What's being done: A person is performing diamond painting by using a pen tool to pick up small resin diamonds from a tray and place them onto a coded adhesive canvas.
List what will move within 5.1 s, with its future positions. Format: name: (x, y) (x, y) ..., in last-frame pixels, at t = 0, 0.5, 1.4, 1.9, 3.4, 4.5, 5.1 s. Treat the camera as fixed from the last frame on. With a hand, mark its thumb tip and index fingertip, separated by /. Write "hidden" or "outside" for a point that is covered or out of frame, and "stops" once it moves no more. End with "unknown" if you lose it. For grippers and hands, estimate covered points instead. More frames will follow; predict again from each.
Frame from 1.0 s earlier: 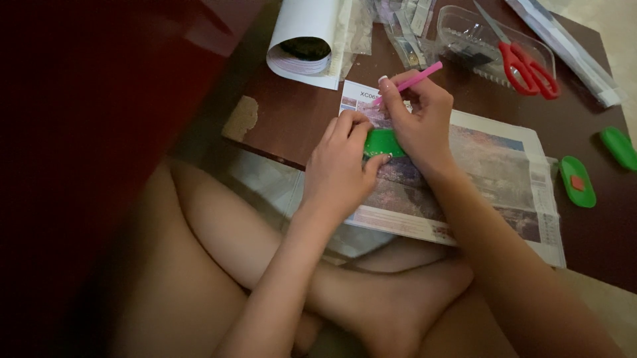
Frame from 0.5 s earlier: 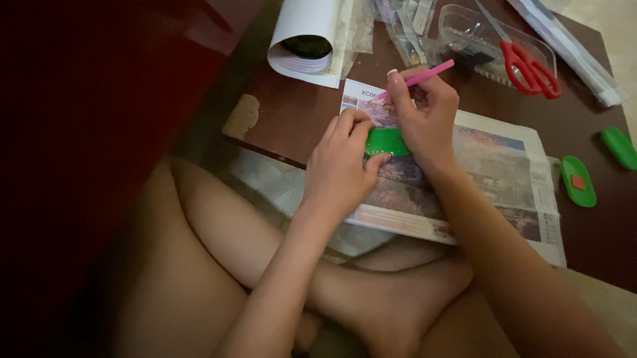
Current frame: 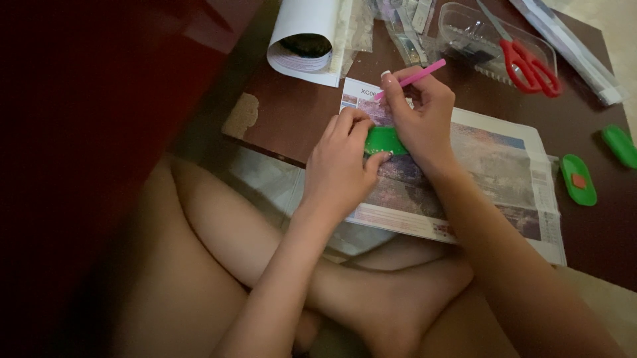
pink diamond painting pen: (408, 81) (404, 82) (424, 80) (431, 117) (424, 108) (429, 85) (409, 80)
right hand: (385, 73)/(383, 87) (381, 76)/(380, 85) (400, 70)/(396, 82) (405, 112)/(402, 123) (398, 103)/(394, 116) (403, 76)/(398, 92) (387, 73)/(384, 89)

